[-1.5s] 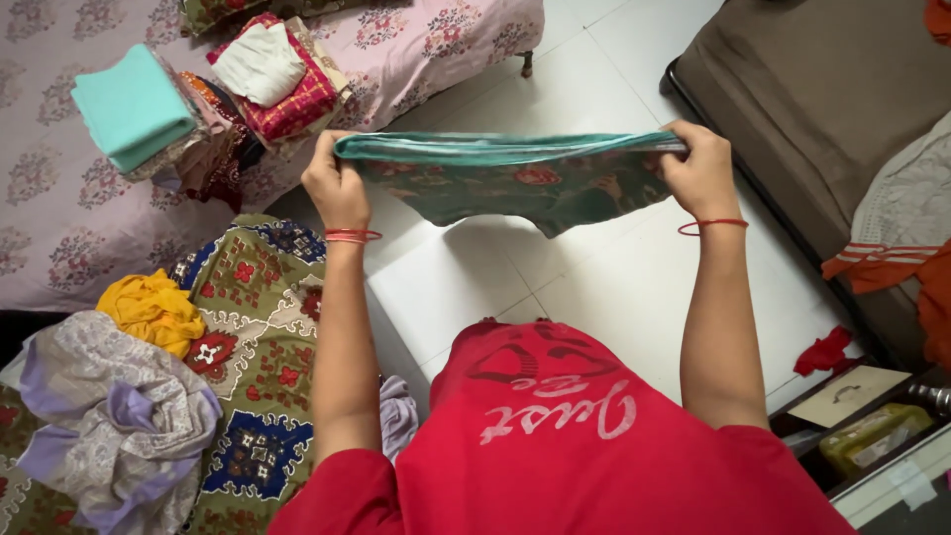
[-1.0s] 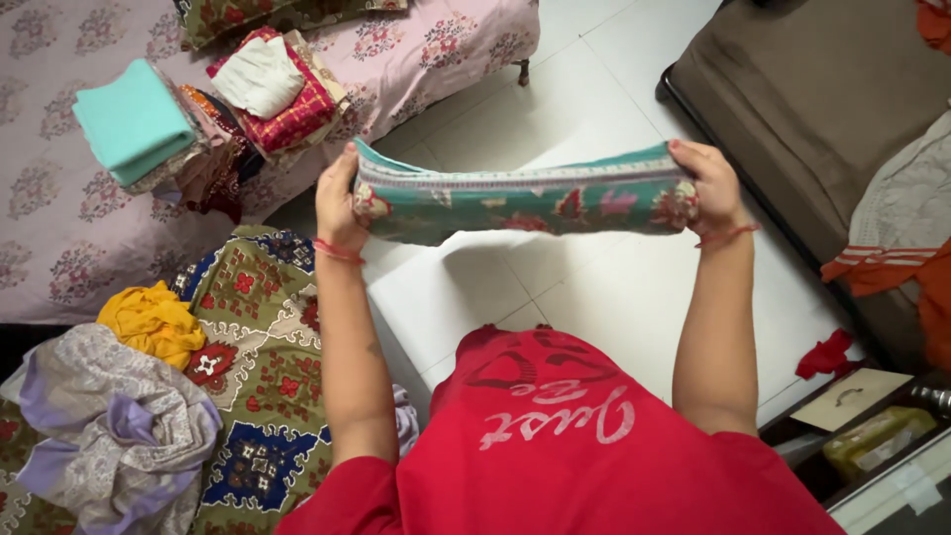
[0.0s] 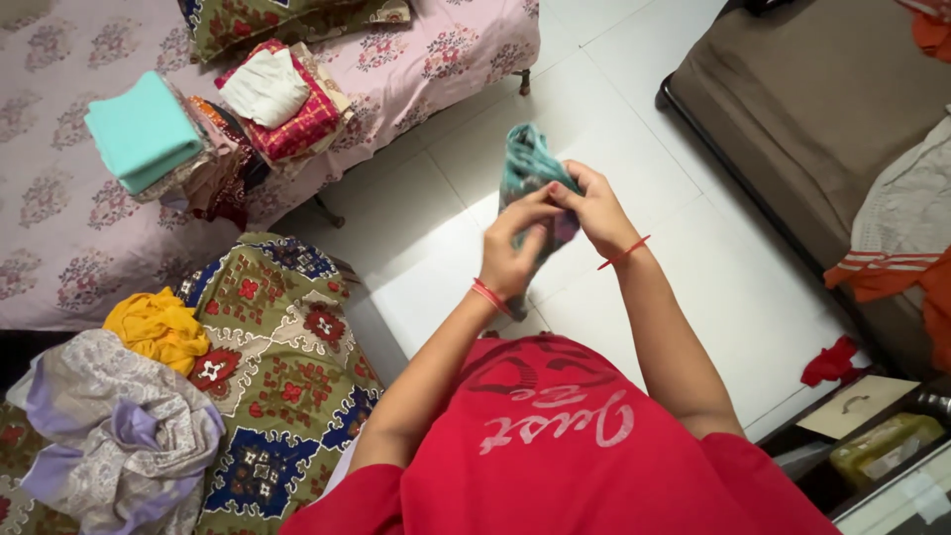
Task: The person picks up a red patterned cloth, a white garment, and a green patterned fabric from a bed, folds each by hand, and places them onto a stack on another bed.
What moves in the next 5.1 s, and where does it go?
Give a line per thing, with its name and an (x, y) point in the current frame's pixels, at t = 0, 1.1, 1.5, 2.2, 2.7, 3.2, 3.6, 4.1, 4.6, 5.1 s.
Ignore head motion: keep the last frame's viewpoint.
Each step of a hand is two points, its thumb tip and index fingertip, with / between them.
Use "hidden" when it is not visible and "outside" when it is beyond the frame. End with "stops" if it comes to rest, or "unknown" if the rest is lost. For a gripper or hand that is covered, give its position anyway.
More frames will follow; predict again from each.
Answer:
green floral patterned fabric: (530, 201) (538, 180) (530, 190) (510, 206) (496, 207) (475, 212) (473, 215) (473, 216) (470, 199) (477, 186)
left hand: (544, 228)/(551, 211) (459, 120)/(471, 107) (479, 147)/(491, 126) (494, 155)/(514, 131) (486, 151)/(486, 143) (456, 141)/(454, 137) (460, 137)/(459, 134) (468, 151)/(468, 147) (417, 129)/(418, 126) (408, 119)/(408, 103)
right hand: (551, 183)/(545, 182) (616, 135)/(614, 122) (586, 157)/(593, 147) (535, 216)/(559, 193) (524, 263)/(527, 246) (529, 276)/(525, 267) (511, 284)/(509, 258) (504, 286)/(488, 230) (529, 244)/(534, 221) (560, 225)/(562, 220)

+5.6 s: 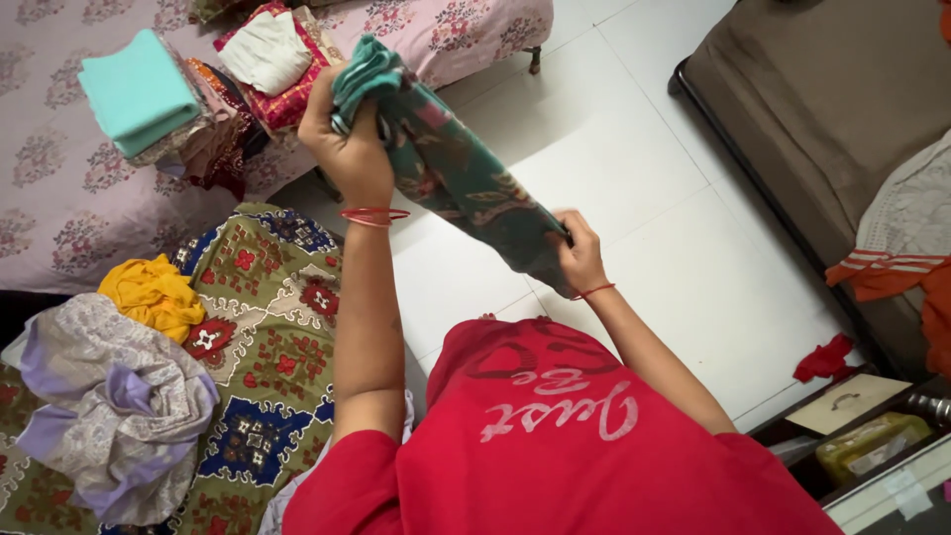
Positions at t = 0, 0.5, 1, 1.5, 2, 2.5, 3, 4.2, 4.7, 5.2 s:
green floral patterned fabric: (455, 171) (512, 217) (536, 231) (547, 214) (557, 219) (545, 220) (519, 204) (547, 181) (518, 160) (524, 196)
left hand: (373, 86)/(366, 64) (487, 147)/(461, 108) (509, 201)/(515, 219) (494, 204)/(525, 212) (512, 201)/(544, 214) (504, 193)/(515, 196) (482, 146)/(474, 132) (496, 144)/(491, 103) (462, 111)/(468, 79) (484, 150)/(483, 124)
right hand: (552, 234)/(552, 225) (553, 205)/(540, 208) (567, 188)/(554, 187) (599, 167)/(583, 165) (605, 154)/(590, 165) (608, 156)/(593, 168) (601, 173)/(596, 177) (591, 140)/(582, 143) (561, 170)/(546, 129) (576, 158)/(598, 137)

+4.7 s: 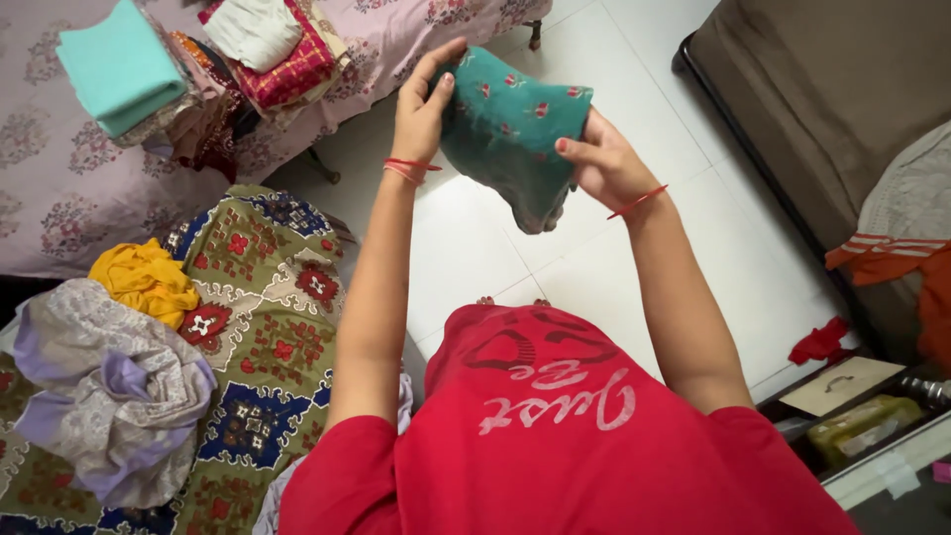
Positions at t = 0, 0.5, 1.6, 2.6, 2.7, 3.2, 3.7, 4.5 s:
green floral patterned fabric: (514, 134) (517, 173) (550, 181) (538, 179) (532, 181) (517, 184) (523, 167) (530, 167)
left hand: (454, 80)/(461, 45) (477, 122)/(476, 95) (506, 131)/(503, 130) (469, 143)/(447, 94) (463, 139)/(455, 109) (476, 194)/(467, 117) (469, 165)/(463, 148) (483, 157)/(481, 131)
right hand: (561, 144)/(544, 101) (572, 133)/(594, 112) (654, 124)/(616, 117) (626, 123)/(578, 128) (620, 127)/(569, 133) (546, 199)/(569, 121) (585, 176)/(585, 149) (596, 145)/(568, 148)

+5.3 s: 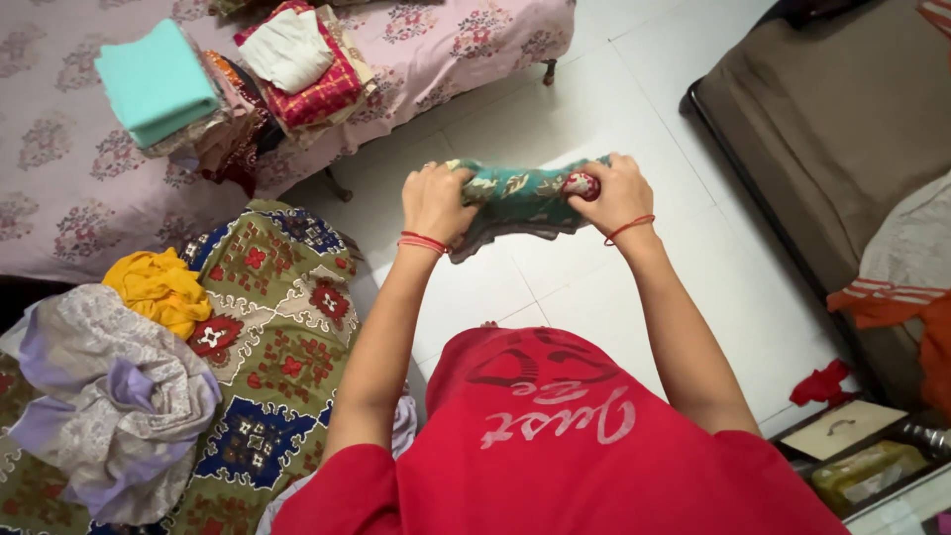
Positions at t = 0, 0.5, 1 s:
green floral patterned fabric: (523, 198) (464, 177) (439, 109)
left hand: (480, 201)/(474, 171) (427, 168)/(410, 152) (437, 143)/(415, 111)
right hand: (571, 197)/(577, 173) (514, 159)/(530, 132) (454, 118)/(451, 97)

